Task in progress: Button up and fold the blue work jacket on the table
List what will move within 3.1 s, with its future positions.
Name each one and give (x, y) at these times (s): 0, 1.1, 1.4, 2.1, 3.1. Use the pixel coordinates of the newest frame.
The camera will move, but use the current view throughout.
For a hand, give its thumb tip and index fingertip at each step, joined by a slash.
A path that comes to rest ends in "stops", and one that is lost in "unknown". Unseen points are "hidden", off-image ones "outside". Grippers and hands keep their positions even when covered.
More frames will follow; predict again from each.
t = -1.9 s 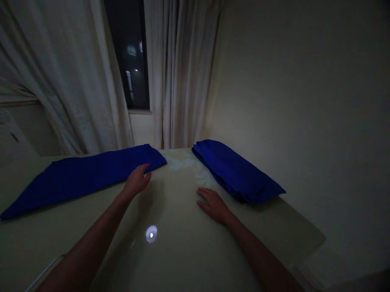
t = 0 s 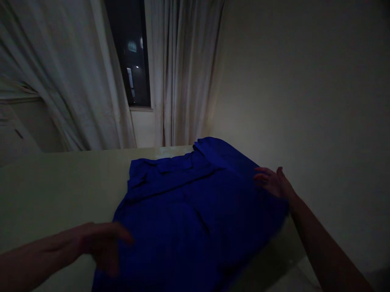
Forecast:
blue work jacket with neon stripes: (186, 219) (174, 212) (169, 212) (174, 211) (173, 213)
left hand: (108, 224)/(128, 231) (142, 221)/(146, 198) (142, 222)/(145, 199) (139, 218)/(141, 209) (140, 216)/(141, 209)
right hand: (278, 166)/(254, 171) (173, 164)/(172, 163) (171, 146)/(172, 143) (217, 136)/(216, 136) (178, 157)/(179, 152)

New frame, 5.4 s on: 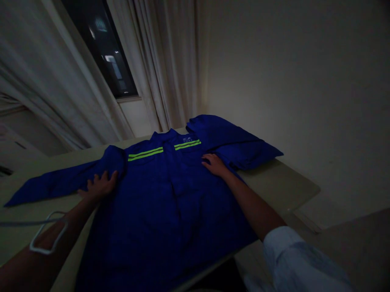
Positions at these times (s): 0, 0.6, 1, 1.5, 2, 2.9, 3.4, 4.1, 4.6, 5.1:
blue work jacket with neon stripes: (171, 199) (170, 197) (171, 194) (169, 190) stops
left hand: (121, 168)/(108, 170) (185, 217)/(180, 220) (207, 262)/(196, 255) (206, 254)/(195, 253) (205, 254)/(196, 253) (206, 255)/(196, 253) (206, 255)/(196, 254) (206, 255)/(196, 253) (206, 256)/(196, 253) (205, 253)/(196, 253)
right hand: (202, 162)/(201, 158) (202, 163)/(200, 158) (172, 223)/(177, 211) (173, 214)/(172, 211) stops

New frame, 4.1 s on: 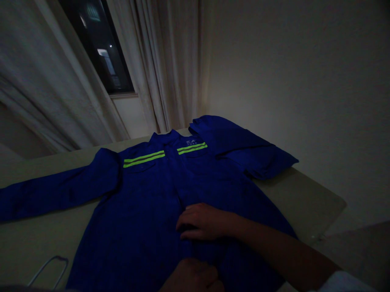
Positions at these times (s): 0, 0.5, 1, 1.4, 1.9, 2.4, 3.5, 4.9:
left hand: outside outside outside outside outside/(213, 291) outside/(212, 291) (215, 271)/(217, 242) unknown
right hand: (181, 241)/(177, 233) (181, 241)/(177, 233) (181, 241)/(177, 233) (181, 242)/(177, 233) (181, 241)/(177, 233) (181, 241)/(178, 233) (183, 196)/(183, 194) (173, 161)/(174, 163)

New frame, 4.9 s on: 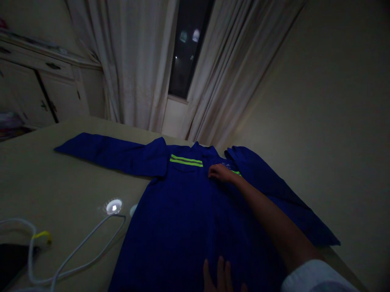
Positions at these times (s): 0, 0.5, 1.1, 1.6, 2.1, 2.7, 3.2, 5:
blue work jacket with neon stripes: (206, 215) (203, 211) (205, 214) (216, 227) (216, 215) (198, 199) (205, 206) (206, 212)
right hand: (209, 176)/(209, 177) (208, 161)/(207, 161) (222, 180)/(220, 172) outside/(243, 256) (230, 191)/(227, 177) (211, 153)/(213, 149) (227, 170)/(220, 166) unknown

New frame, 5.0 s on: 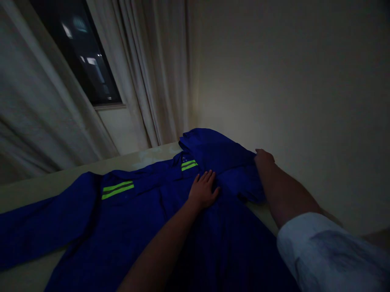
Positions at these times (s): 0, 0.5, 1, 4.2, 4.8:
blue work jacket with neon stripes: (168, 227) (171, 216) (170, 214) (169, 240) (173, 234)
left hand: (220, 188)/(216, 172) (219, 188)/(216, 174) (217, 186)/(218, 173) (121, 200)/(128, 178) (115, 205)/(115, 189)

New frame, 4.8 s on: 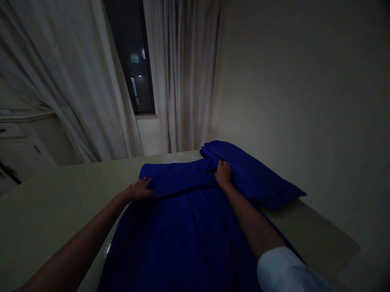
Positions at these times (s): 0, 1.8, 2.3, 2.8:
blue work jacket with neon stripes: (192, 223) (193, 243) (184, 184) (181, 185)
right hand: (215, 169)/(217, 162) (288, 234)/(283, 222) (232, 145)/(226, 149) (212, 184)/(209, 170)

